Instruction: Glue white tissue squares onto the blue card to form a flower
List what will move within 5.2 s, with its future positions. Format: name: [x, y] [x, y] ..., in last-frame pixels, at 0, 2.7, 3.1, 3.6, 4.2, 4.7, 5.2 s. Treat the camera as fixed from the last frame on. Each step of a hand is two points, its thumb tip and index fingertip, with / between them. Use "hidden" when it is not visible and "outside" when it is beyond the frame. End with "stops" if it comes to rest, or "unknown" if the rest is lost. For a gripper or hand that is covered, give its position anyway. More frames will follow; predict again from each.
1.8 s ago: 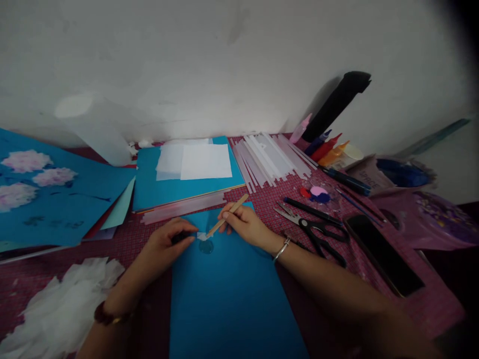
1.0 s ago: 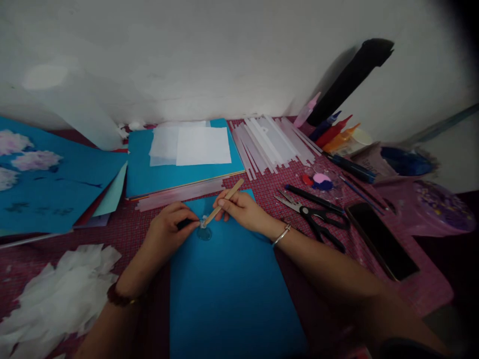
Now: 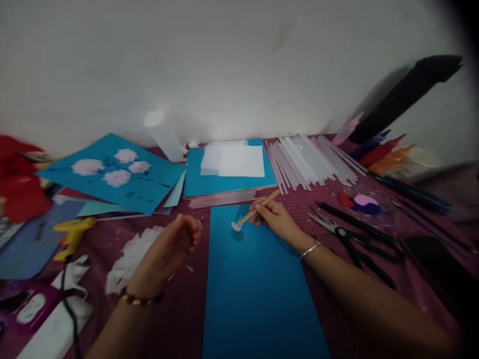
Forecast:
wooden stick: [258, 206] [263, 204] [264, 205] [243, 224] [260, 208] [255, 209] [257, 205]
white tissue square: hidden hidden [177, 257] [232, 238] [209, 215] [213, 218] [239, 228]
left hand: [185, 217]/[193, 231] [121, 273]/[117, 272] [166, 260]/[159, 260] [230, 238]/[224, 235] [207, 221]/[205, 221] [211, 224]/[210, 224] [236, 226]/[234, 232]
right hand: [251, 204]/[250, 210] [260, 199]/[257, 203] [261, 204]/[253, 205] [238, 239]/[243, 235] [254, 206]/[254, 210] [250, 208]/[248, 212] [248, 208]/[248, 211]

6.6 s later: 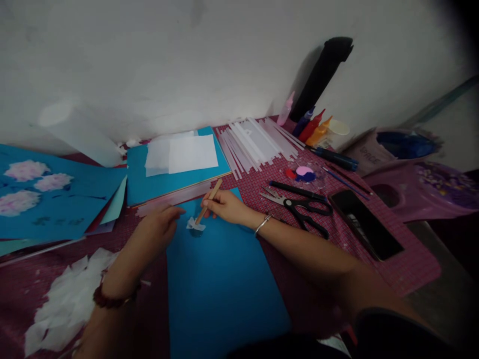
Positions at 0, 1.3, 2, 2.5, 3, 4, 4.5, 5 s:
white tissue square: hidden hidden hidden hidden hidden [139, 246] [101, 256] [141, 241]
left hand: [175, 218]/[186, 214] [190, 222]/[192, 226] [124, 246]/[128, 244] [110, 264]/[109, 268] [54, 280]/[56, 284] [139, 251]/[138, 248] [86, 258]/[90, 258] [167, 236]/[171, 239]

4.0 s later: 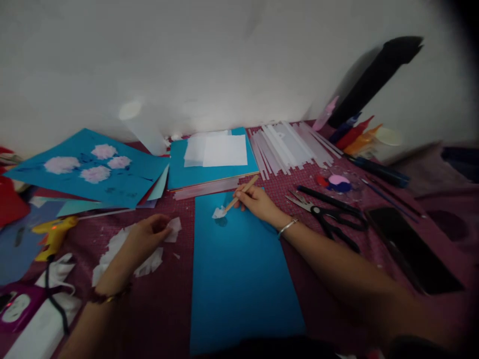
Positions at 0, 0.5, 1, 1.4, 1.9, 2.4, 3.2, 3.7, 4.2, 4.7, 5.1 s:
wooden stick: [242, 192] [241, 194] [243, 194] [243, 194] [244, 193] [234, 214] [234, 209] [217, 194] [206, 193] [201, 193] [200, 197]
white tissue square: [175, 224] [151, 224] [178, 220] [195, 217] [210, 214] [210, 214] [213, 212] [217, 214] stops
left hand: [175, 228]/[173, 226] [143, 223]/[143, 224] [198, 221]/[200, 224] [194, 223]/[194, 224] [209, 220]/[210, 224] [205, 218]/[206, 221] [212, 219]/[213, 219] stops
right hand: [236, 194]/[236, 199] [235, 194]/[236, 198] [237, 193]/[237, 197] [237, 193]/[238, 197] [239, 191]/[238, 196] [225, 218]/[218, 218] [230, 209]/[225, 213] [212, 197]/[215, 201] [201, 195]/[206, 200] [200, 196]/[204, 200] [197, 200]/[196, 198]

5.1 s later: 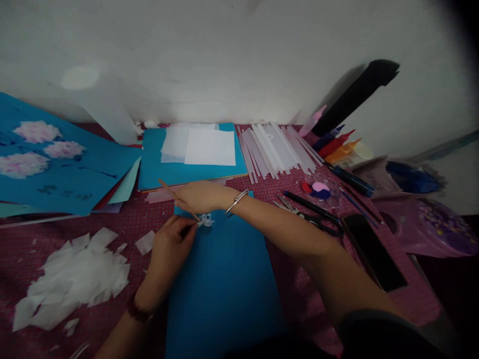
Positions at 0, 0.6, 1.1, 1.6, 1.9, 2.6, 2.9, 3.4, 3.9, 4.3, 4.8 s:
wooden stick: [180, 199] [227, 198] [222, 202] [227, 203] [224, 206] [225, 203] [231, 199] [235, 198] [227, 204] [227, 203] [227, 199]
white tissue square: [146, 242] [146, 242] [146, 242] [147, 242] [149, 241] [150, 241] [148, 231] [192, 220] [180, 219] [204, 226] [208, 224]
left hand: [195, 225]/[197, 226] [194, 223]/[196, 225] [198, 220]/[195, 226] [197, 221]/[195, 223] [194, 223]/[194, 227] [152, 241]/[138, 253] [149, 238]/[136, 245] [197, 227]/[190, 229] [181, 225]/[177, 227] [209, 230]/[205, 230] [209, 220]/[210, 223]
right hand: [176, 204]/[174, 201] [219, 195]/[218, 201] [216, 202]/[214, 204] [219, 205]/[217, 207] [216, 207]/[213, 209] [217, 206]/[216, 210] [224, 201]/[222, 202] [227, 199]/[228, 202] [219, 208]/[217, 209] stops

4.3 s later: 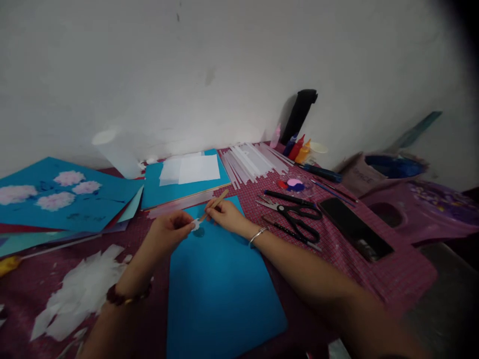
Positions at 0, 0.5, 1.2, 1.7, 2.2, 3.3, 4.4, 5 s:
wooden stick: [214, 205] [214, 203] [212, 201] [222, 195] [231, 189] [219, 203] stops
white tissue square: [195, 225] [202, 228] [202, 210] [203, 207] [210, 223] [206, 227] [201, 227] [202, 226]
left hand: [197, 224]/[195, 226] [201, 222]/[202, 226] [195, 211]/[198, 211] [195, 211]/[202, 200] [203, 218]/[205, 222] [193, 219]/[202, 211] [185, 241]/[195, 228] [194, 236]/[202, 216]
right hand: [207, 211]/[206, 213] [207, 210]/[205, 211] [204, 208]/[208, 206] [209, 209]/[211, 206] [224, 186]/[218, 196] [213, 206]/[215, 210] [208, 210]/[211, 214] [211, 205]/[211, 210]

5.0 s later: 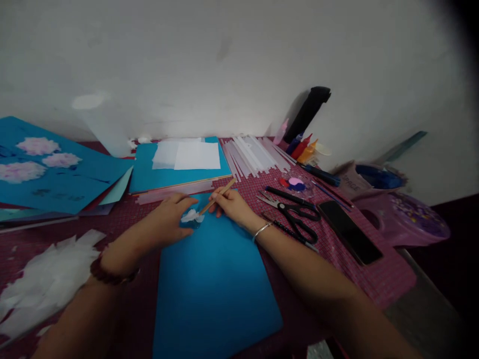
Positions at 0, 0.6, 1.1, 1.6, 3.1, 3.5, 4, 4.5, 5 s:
wooden stick: [217, 196] [219, 196] [217, 198] [219, 193] [227, 188] [217, 211] [219, 199] [217, 210] [207, 215]
white tissue square: hidden hidden hidden hidden [187, 221] [194, 219] [182, 233] [189, 225] [187, 221]
left hand: [188, 228]/[198, 207] [192, 213]/[190, 217] [165, 205]/[167, 201] unknown
right hand: [210, 195]/[210, 201] [216, 190]/[214, 196] [211, 195]/[210, 201] [213, 192]/[213, 198] [219, 187]/[208, 190] [196, 221]/[201, 218] [211, 198]/[203, 202] [207, 211]/[201, 221] [195, 219]/[188, 225]

